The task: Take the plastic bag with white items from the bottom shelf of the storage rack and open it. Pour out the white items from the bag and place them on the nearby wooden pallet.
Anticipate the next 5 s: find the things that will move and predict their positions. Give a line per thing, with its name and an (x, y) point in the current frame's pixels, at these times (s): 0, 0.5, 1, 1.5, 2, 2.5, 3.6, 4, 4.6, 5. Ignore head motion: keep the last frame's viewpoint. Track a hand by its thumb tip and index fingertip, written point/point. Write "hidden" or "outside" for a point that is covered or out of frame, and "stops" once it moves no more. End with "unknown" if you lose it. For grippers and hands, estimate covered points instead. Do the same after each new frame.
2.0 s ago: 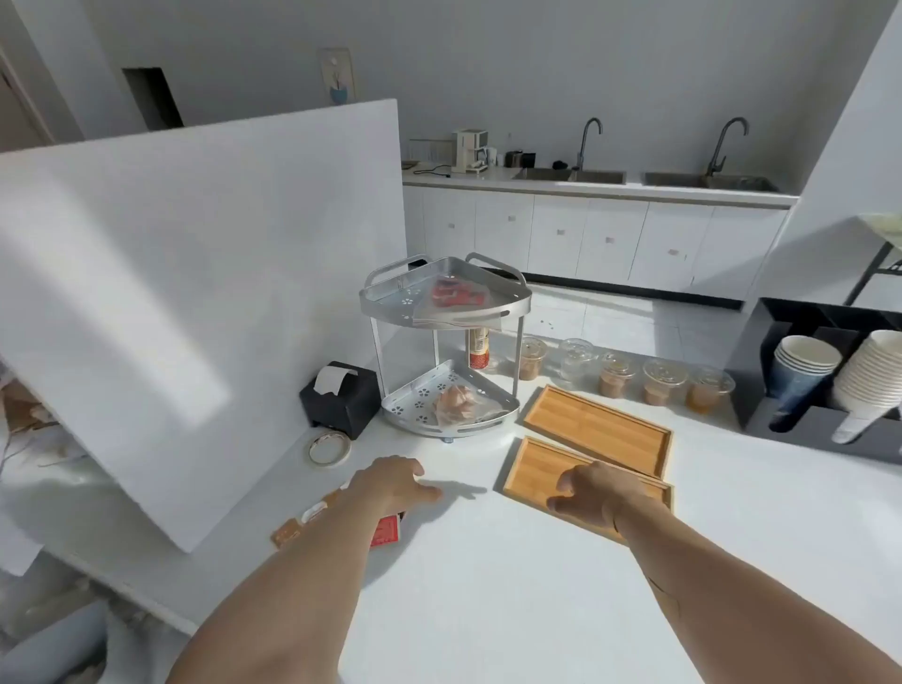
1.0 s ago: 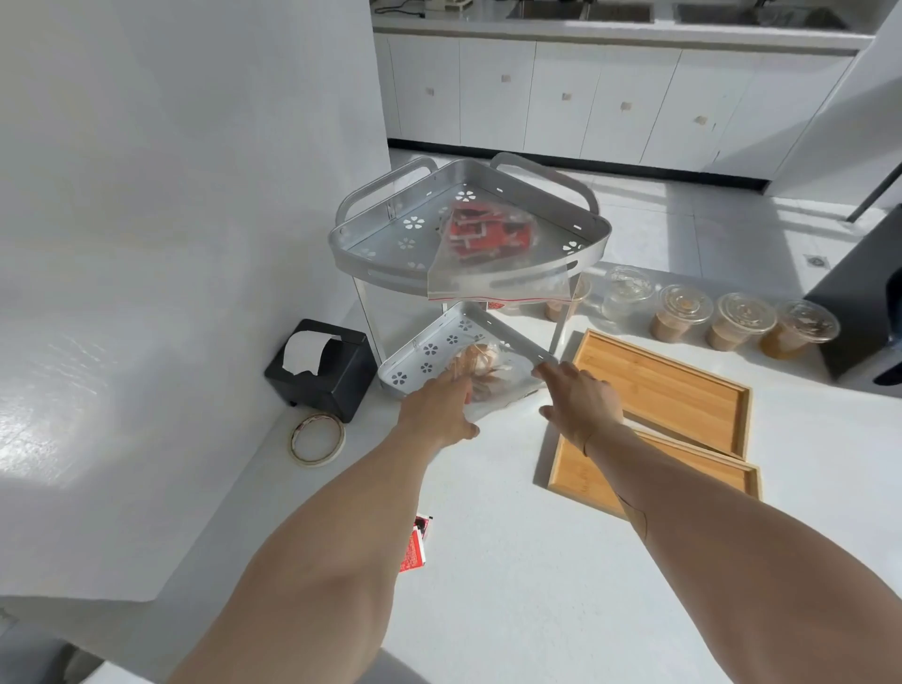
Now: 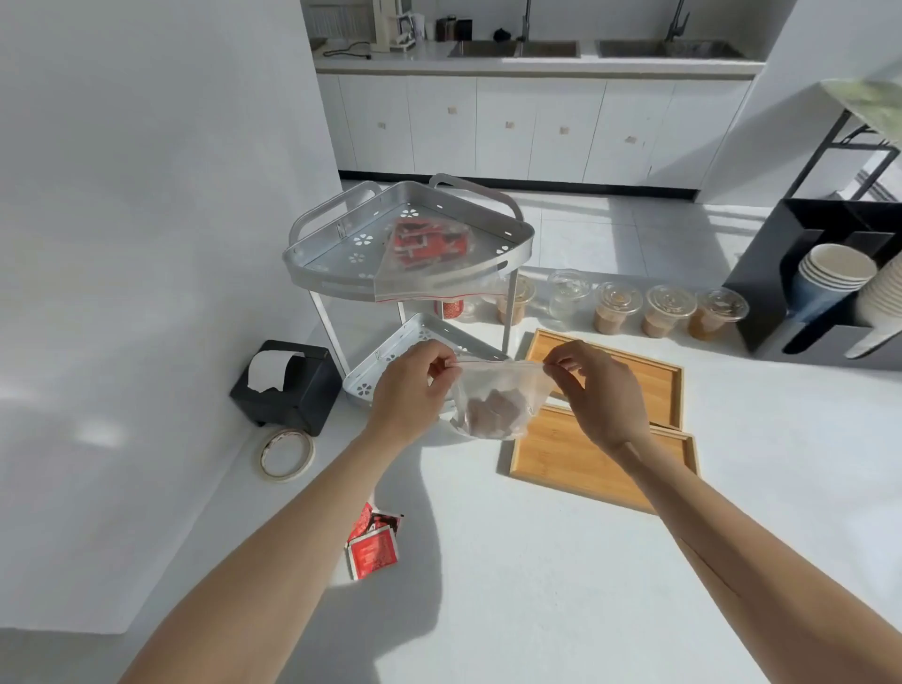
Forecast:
clear zip bag (for white packets): (498, 398) (584, 537) (566, 553) (557, 563) (565, 577) (573, 572) (583, 559) (579, 525) (607, 468) (590, 439)
bunch of white and brown packets: (496, 412) (574, 548) hidden hidden hidden hidden hidden (563, 525) (561, 474) (537, 435)
left hand: (454, 368)/(450, 368) (535, 501)/(541, 501) (564, 529)/(550, 561) (547, 555)/(554, 572) (565, 565)/(564, 575) (568, 549)/(560, 563) (576, 569)/(566, 589) (497, 561)/(495, 519) (519, 485)/(520, 479) (529, 415)/(530, 416)
right hand: (552, 364)/(550, 364) (645, 548)/(639, 533) (606, 580)/(597, 587) (572, 549)/(561, 552) (569, 556)/(568, 571) (584, 558)/(601, 572) (586, 494)/(599, 520) (595, 491)/(597, 506) (666, 441)/(668, 450) (647, 439)/(647, 444)

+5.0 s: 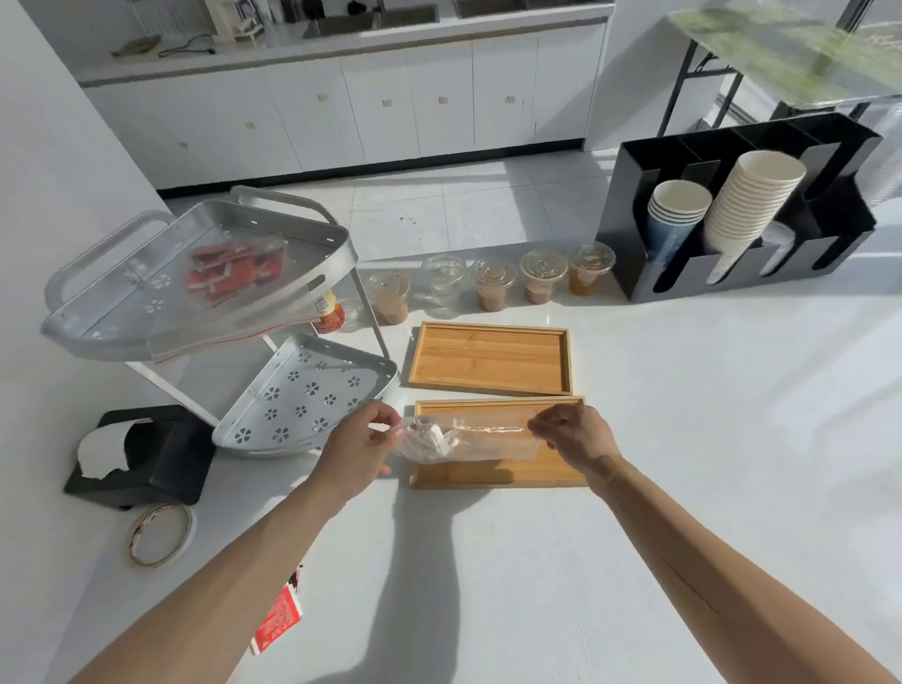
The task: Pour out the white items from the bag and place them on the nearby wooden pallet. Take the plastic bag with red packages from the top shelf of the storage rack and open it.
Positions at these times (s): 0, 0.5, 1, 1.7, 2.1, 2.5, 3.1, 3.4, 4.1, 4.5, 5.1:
clear zip bag (for white packets): (472, 434) (476, 414) (472, 402) (461, 399) (441, 387) (437, 371) (422, 388) (394, 492) outside outside outside
bunch of white and brown packets: (431, 439) (454, 415) (473, 426) (475, 440) (470, 455) stops
left hand: (400, 429)/(398, 432) (423, 384)/(427, 382) (457, 359)/(457, 355) (444, 347)/(447, 341) (414, 342)/(416, 335) (409, 323)/(411, 318) (359, 357)/(359, 352) (321, 453)/(321, 455) outside outside outside/(220, 677)
right hand: (527, 420)/(529, 425) (527, 419)/(531, 430) (511, 416)/(511, 427) (502, 410)/(502, 422) (488, 399)/(488, 409) (490, 386)/(489, 398) (493, 393)/(504, 376) (484, 448)/(491, 452) (401, 645)/(404, 640) (393, 656)/(402, 653) (377, 623)/(390, 592)

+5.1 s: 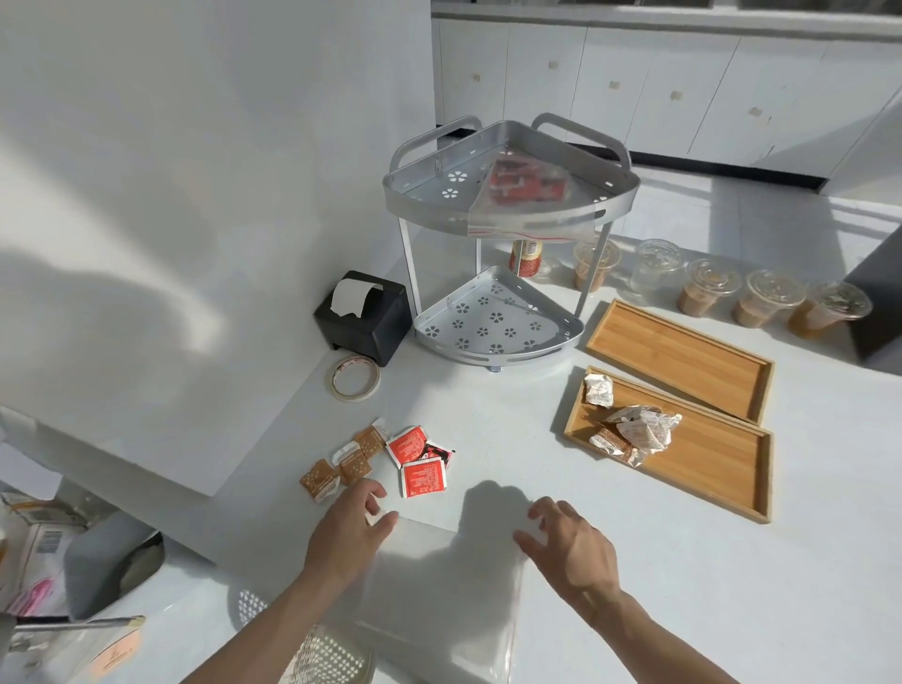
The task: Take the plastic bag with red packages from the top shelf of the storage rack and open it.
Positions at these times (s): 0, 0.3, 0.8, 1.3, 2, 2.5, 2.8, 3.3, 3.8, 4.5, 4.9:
clear zip bag (for red packets): (524, 195) (524, 195) (524, 195) (537, 186) (623, 104) (763, 488) (748, 593) (720, 594) (722, 606) (708, 610) (708, 606)
bunch of red packets: (527, 182) (527, 182) (527, 182) (532, 181) (604, 169) (737, 523) (738, 603) hidden hidden (698, 647) (696, 641)
left hand: (396, 507)/(386, 494) (413, 380)/(408, 363) (457, 243)/(464, 185) (492, 169)/(495, 161) (576, 0)/(572, 1) (691, 419)/(705, 416) (683, 529)/(699, 535) (754, 577)/(732, 594) (709, 577)/(717, 592) (736, 586)/(726, 601) (725, 577)/(717, 589)
right hand: (518, 521)/(530, 505) (564, 389)/(574, 368) (569, 272)/(577, 208) (597, 190)/(596, 189) outside (881, 479)/(900, 482) (834, 635)/(843, 635) (794, 654)/(780, 653) (750, 579)/(737, 586) (736, 570)/(720, 586) (731, 560)/(718, 575)

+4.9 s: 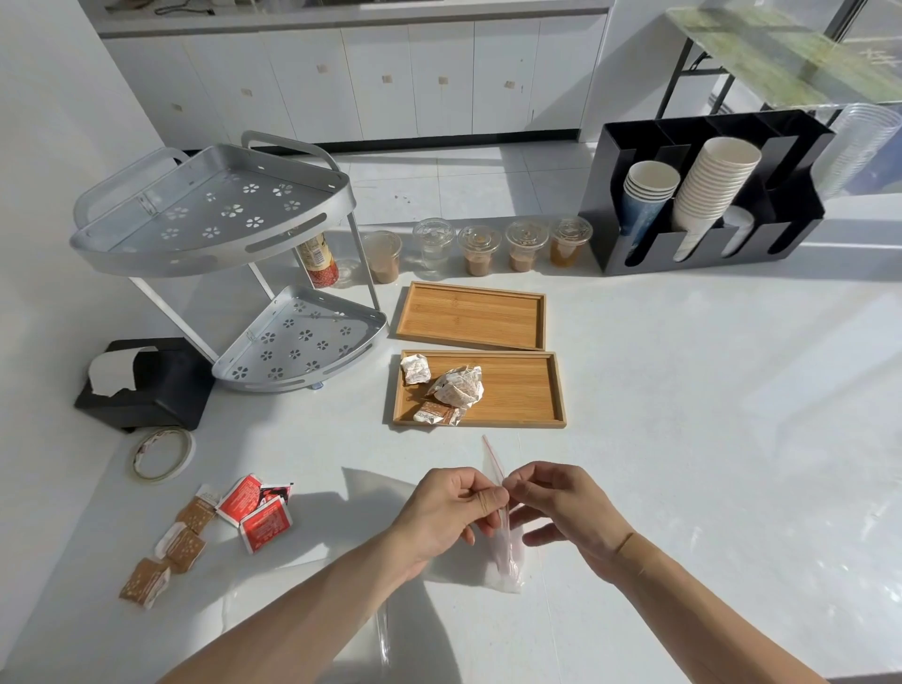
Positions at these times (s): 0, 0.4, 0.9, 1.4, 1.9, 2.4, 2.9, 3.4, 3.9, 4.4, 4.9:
clear zip bag (for red packets): (505, 522) (504, 521) (504, 522) (501, 525) (499, 523) (498, 527) (502, 524) (498, 509) (506, 503) (509, 511) (504, 429)
bunch of red packets: (506, 554) (505, 554) (508, 556) (505, 560) (503, 558) (505, 551) (506, 547) (492, 511) (494, 512) (497, 518) (493, 440)
left hand: (507, 493)/(503, 505) (504, 495)/(509, 505) (504, 497)/(500, 498) (502, 506)/(501, 509) (505, 505)/(495, 501) (489, 501)/(492, 508) (490, 487)/(489, 506) (453, 480)/(439, 491) (470, 474)/(455, 485) (472, 482)/(467, 501) (458, 468)/(451, 439)
right hand: (505, 478)/(503, 494) (513, 483)/(507, 500) (507, 492)/(501, 507) (497, 485)/(495, 500) (503, 485)/(496, 499) (502, 492)/(499, 502) (504, 489)/(504, 506) (565, 470)/(571, 472) (549, 450)/(561, 452) (495, 448)/(499, 470) (506, 370)/(513, 390)

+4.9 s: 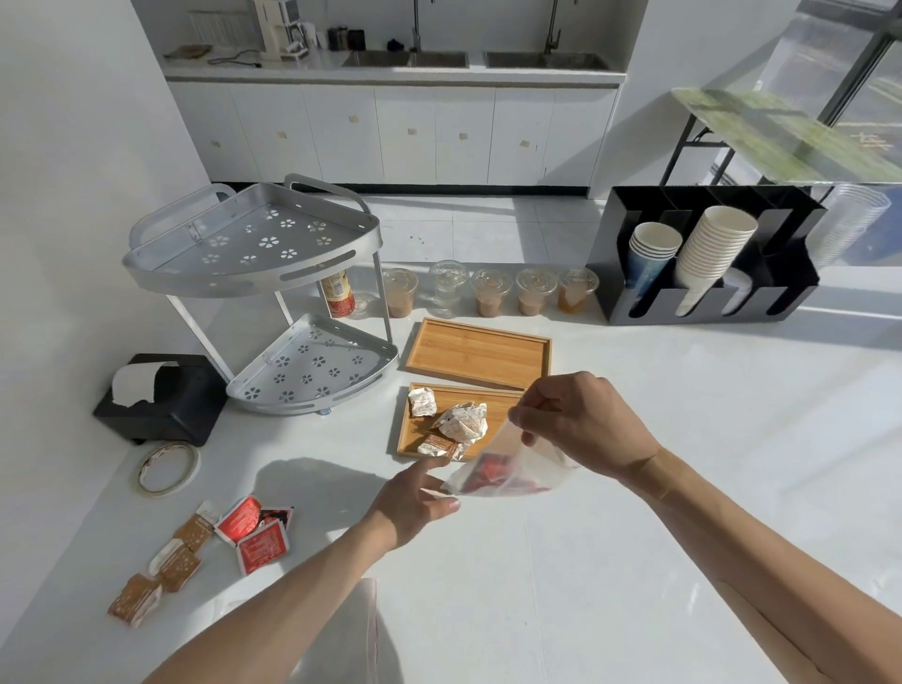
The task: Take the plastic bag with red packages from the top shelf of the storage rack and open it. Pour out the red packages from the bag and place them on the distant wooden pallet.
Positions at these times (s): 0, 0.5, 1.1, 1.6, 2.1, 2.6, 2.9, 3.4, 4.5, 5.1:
clear zip bag (for red packets): (510, 463) (496, 384) (471, 338) (467, 333) (453, 319) (437, 307) (441, 303) (451, 309) (470, 623) (478, 639)
bunch of red packets: (498, 474) (458, 405) (439, 343) (465, 345) (466, 350) (461, 348) (465, 348) stops
left hand: (460, 501)/(454, 472) (422, 407)/(426, 406) (423, 305)/(422, 312) (449, 281)/(448, 282) (451, 260)/(452, 257) (445, 243)/(441, 242) (442, 241)/(439, 239) (415, 266)/(415, 264) (404, 597)/(403, 601) (408, 599)/(403, 603)
right hand: (514, 406)/(520, 425) (533, 322)/(537, 335) (515, 322)/(521, 330) (502, 338)/(502, 346) (478, 333)/(482, 340) (464, 325)/(468, 330) (471, 320)/(476, 325) (514, 321)/(511, 310) (548, 580)/(540, 578) (547, 593)/(543, 571)

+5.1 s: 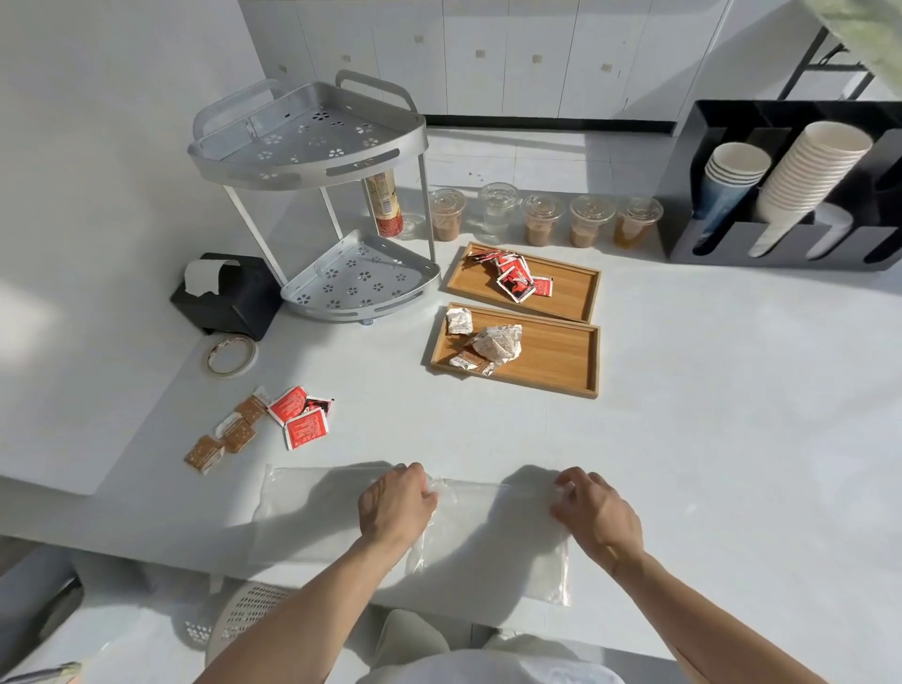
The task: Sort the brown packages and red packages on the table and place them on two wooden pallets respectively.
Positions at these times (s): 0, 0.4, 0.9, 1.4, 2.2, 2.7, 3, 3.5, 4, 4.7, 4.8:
brown packet: (204, 454) (204, 454) (205, 453) (205, 452) (202, 444) (249, 402) (262, 398) (254, 401) (360, 365) (532, 363) (540, 359)
pair of brown packets: (244, 422) (244, 422) (244, 422) (259, 431) (263, 420) (374, 406) (407, 423) (418, 427) (501, 400) (601, 389) (596, 385)
left hand: (428, 487)/(423, 490) (373, 458)/(369, 454) (207, 471)/(206, 462) (205, 457)/(192, 437) (205, 449)/(195, 445) (254, 415)/(250, 399) (261, 409)/(262, 403) (259, 401)/(247, 395) (360, 370)/(359, 362) (535, 362)/(531, 354) (542, 357)/(538, 350)
right hand: (559, 502)/(558, 484) (494, 461)/(497, 445) (353, 423)/(359, 410) (238, 425)/(236, 408) (230, 433)/(231, 426) (349, 409)/(350, 401) (376, 426)/(384, 414) (398, 424)/(400, 413) (484, 404)/(491, 391) (610, 388)/(609, 381) (606, 379)/(600, 372)

